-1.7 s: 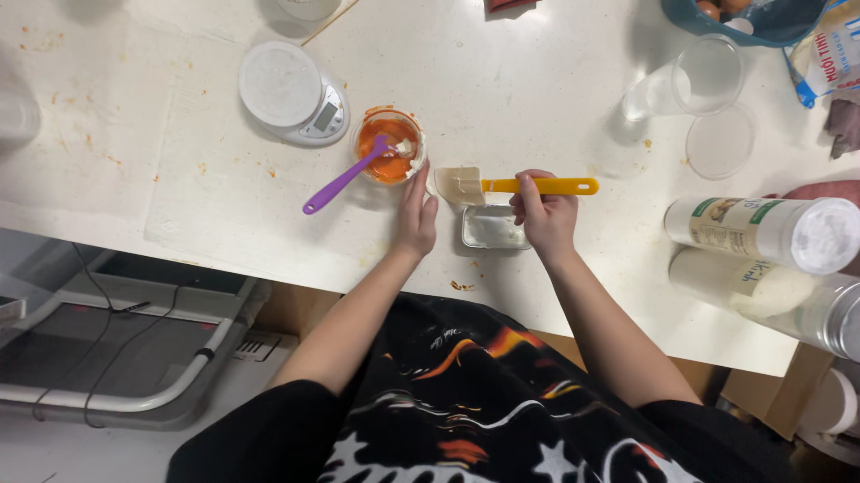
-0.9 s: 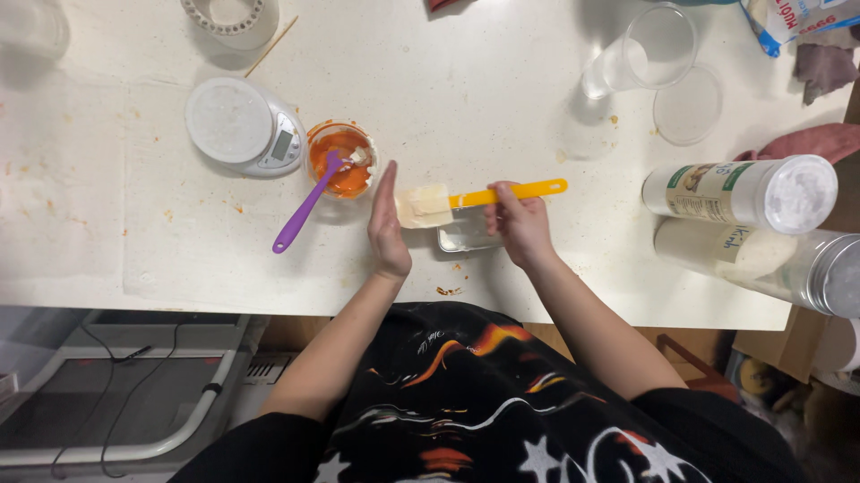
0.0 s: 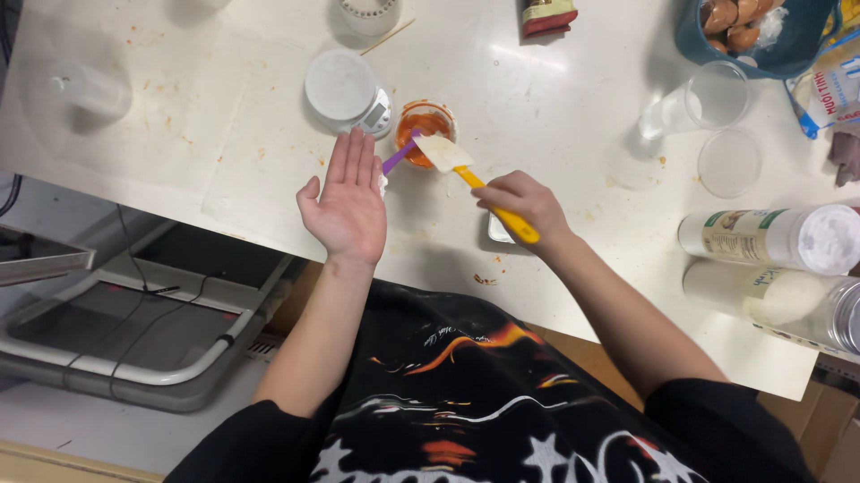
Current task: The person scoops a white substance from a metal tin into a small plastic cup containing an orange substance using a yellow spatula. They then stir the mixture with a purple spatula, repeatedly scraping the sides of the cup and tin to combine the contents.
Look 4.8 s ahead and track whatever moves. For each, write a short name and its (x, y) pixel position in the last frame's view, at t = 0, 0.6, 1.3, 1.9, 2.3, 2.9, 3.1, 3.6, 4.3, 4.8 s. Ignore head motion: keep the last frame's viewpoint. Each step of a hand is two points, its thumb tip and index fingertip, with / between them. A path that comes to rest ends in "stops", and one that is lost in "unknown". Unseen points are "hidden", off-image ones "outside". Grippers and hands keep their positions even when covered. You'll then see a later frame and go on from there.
yellow-handled spatula: (474, 184) (516, 211) (546, 216) (517, 205) (492, 212) (444, 183) (421, 205) (586, 264) (583, 227) (581, 226)
rectangular metal tin: (501, 229) (501, 229) (501, 229) (501, 229) (501, 229) (501, 229) (501, 229) (501, 229) (514, 226) (523, 225)
left hand: (313, 175)/(349, 131) (330, 132)/(377, 102) (373, 104)/(442, 126) (372, 102)/(435, 129) (364, 101)/(432, 122) (292, 90)/(351, 86) (281, 95)/(341, 89) (443, 230)/(458, 222) (492, 253)/(497, 182) (498, 254)/(498, 181)
right hand: (492, 211)/(479, 196) (542, 239)/(540, 226) (602, 231)/(585, 225) (578, 222)/(560, 217) (557, 231)/(540, 226) (481, 231)/(479, 218) (465, 264)/(451, 242) (603, 278)/(599, 271) (590, 231)/(577, 233) (591, 221)/(572, 223)

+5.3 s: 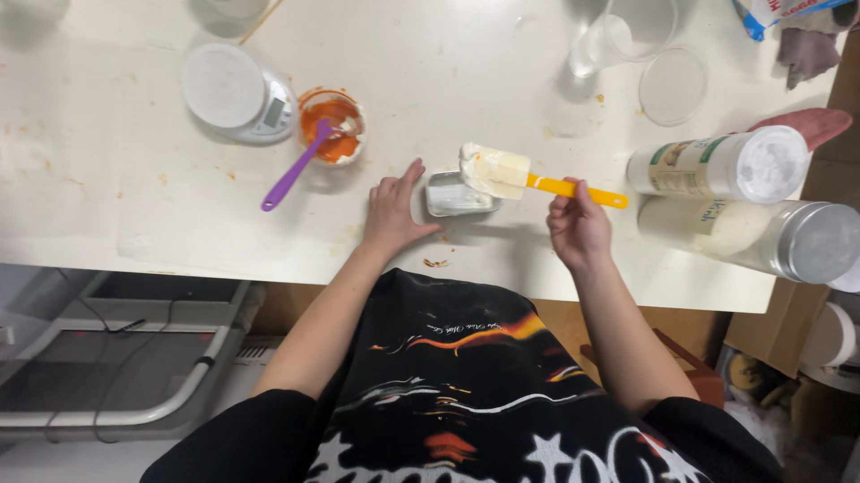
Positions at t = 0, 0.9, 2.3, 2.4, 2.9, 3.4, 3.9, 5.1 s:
yellow-handled spatula: (542, 182) (379, 188) (480, 196) (480, 193) (461, 185) stops
purple spatula: (298, 166) (298, 166) (331, 215) (336, 217) (349, 213) (377, 181) (414, 154) (389, 198)
small plastic cup of orange mixture: (332, 129) (351, 136) (342, 164) (345, 166) (369, 169) (377, 168) (382, 170) (389, 185)
left hand: (445, 227)/(423, 153) (319, 139)/(317, 152) (328, 186)/(326, 202) (335, 189)/(335, 203) (357, 197)/(360, 209) (356, 180)/(359, 200) (357, 172)/(361, 192) (367, 195)/(376, 215)
right hand: (585, 172)/(565, 173) (451, 231)/(424, 213) (523, 166)/(514, 183) (522, 174)/(514, 191) (368, 249)/(366, 220) (407, 200)/(411, 190) (447, 155)/(449, 157) (403, 202)/(410, 201)

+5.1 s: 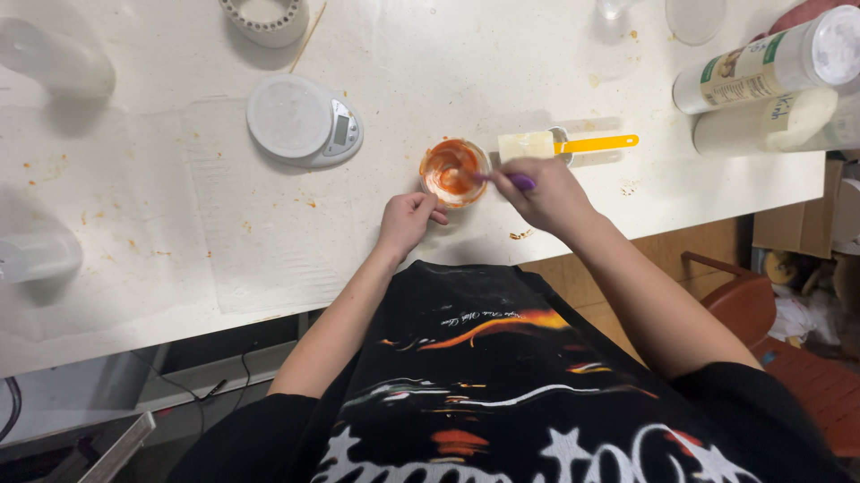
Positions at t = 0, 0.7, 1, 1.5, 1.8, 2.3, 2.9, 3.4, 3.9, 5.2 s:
purple spatula: (494, 178) (490, 170) (492, 171) (483, 174) (495, 165) (495, 165) (500, 178) (521, 181) (515, 206) (486, 197)
small plastic cup of orange mixture: (454, 174) (457, 173) (456, 173) (458, 171) (459, 171) (456, 171) (473, 184) (465, 184) (468, 181) (452, 179)
left hand: (441, 189)/(451, 207) (443, 188)/(452, 206) (444, 189)/(454, 205) (445, 186)/(455, 204) (445, 186)/(455, 204) (446, 188)/(454, 203) (451, 187)/(446, 184) (449, 197)/(439, 194) (461, 201)/(449, 198) (439, 193)/(432, 193)
right hand: (485, 184)/(488, 182) (486, 175)/(486, 174) (489, 174)/(489, 176) (482, 169)/(487, 176) (486, 161)/(486, 170) (487, 165)/(487, 170) (501, 155)/(500, 173) (521, 180)/(519, 182) (527, 203)/(521, 215) (484, 187)/(486, 194)

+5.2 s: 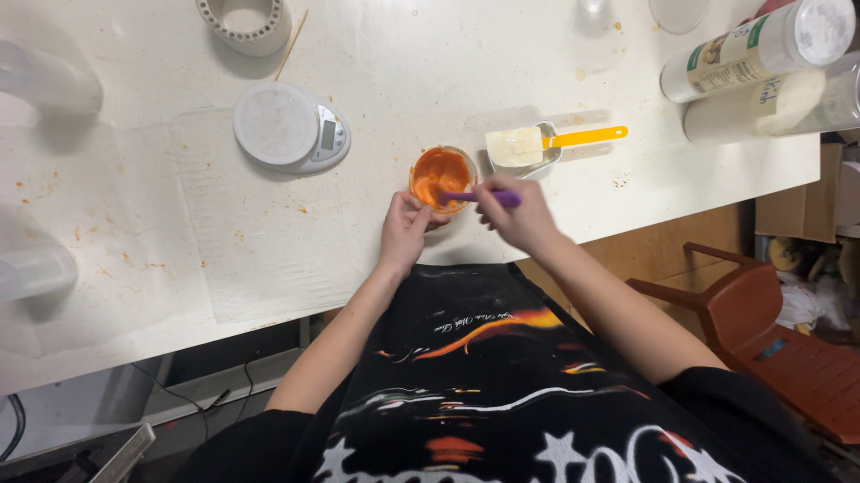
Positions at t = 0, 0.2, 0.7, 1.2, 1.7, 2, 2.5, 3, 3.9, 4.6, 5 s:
purple spatula: (477, 197) (479, 188) (507, 171) (484, 183) (475, 181) (480, 184) (487, 131) (468, 174) (465, 203) (484, 188) (477, 189)
left hand: (429, 195)/(423, 196) (432, 195)/(424, 196) (432, 194)/(425, 196) (432, 198)/(424, 198) (431, 197)/(423, 197) (432, 198)/(421, 189) (428, 196)/(418, 154) (424, 194)/(423, 148) (425, 190)/(416, 150) stops
right hand: (474, 187)/(476, 194) (472, 185)/(478, 194) (507, 159)/(511, 175) (476, 181)/(490, 186) (477, 180)/(480, 187) (484, 176)/(487, 187) (482, 130)/(484, 132) (480, 189)/(472, 185) (475, 220)/(462, 206) (491, 195)/(483, 189) (477, 209)/(471, 198)

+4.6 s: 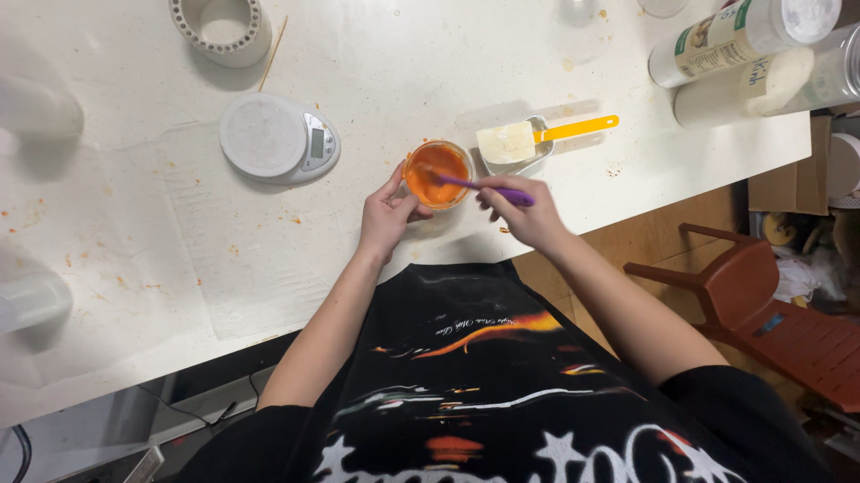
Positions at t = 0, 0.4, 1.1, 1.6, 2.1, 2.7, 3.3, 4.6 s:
purple spatula: (478, 186) (471, 189) (473, 187) (495, 174) (478, 196) (471, 185) (467, 180) (462, 183)
right hand: (486, 193)/(478, 188) (472, 209)/(466, 198) (473, 180)/(471, 183) (494, 165)/(490, 170) (483, 199)/(480, 196) (477, 184)/(473, 181) (472, 175)/(469, 176) (469, 186)/(464, 188)

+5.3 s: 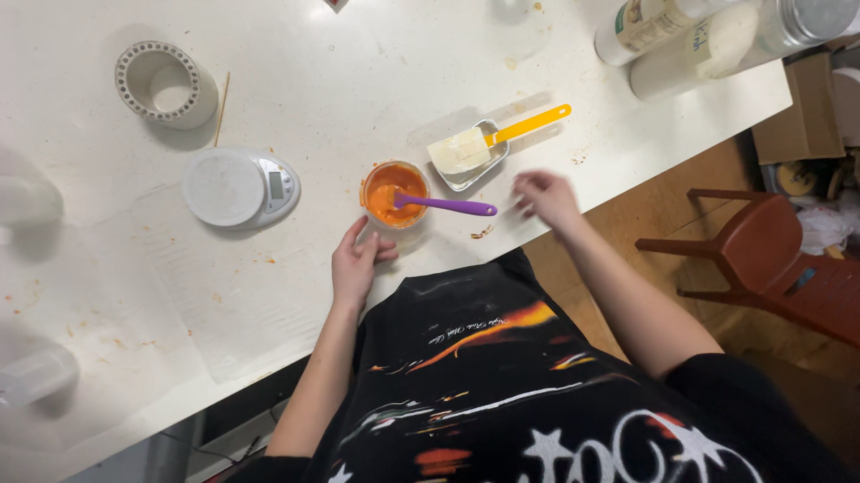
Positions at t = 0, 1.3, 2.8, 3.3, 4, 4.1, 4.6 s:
yellow-handled spatula: (499, 137) (671, 90) (689, 127) (683, 142) (675, 130) (670, 131) (667, 134)
rectangular metal tin: (472, 158) (576, 144) (632, 182) (645, 184) (639, 173) (635, 173) (621, 171)
left hand: (378, 231)/(366, 210) (560, 173)/(493, 133) (584, 204)/(552, 164) (597, 207)/(569, 164) (593, 199)/(555, 157) (590, 201)/(552, 158) (580, 201)/(544, 158)
right hand: (509, 179)/(506, 172) (671, 100)/(669, 96) (662, 118)/(662, 110) (652, 133)/(653, 126) (648, 125)/(647, 120) (643, 127)/(643, 122) (636, 131)/(635, 125)

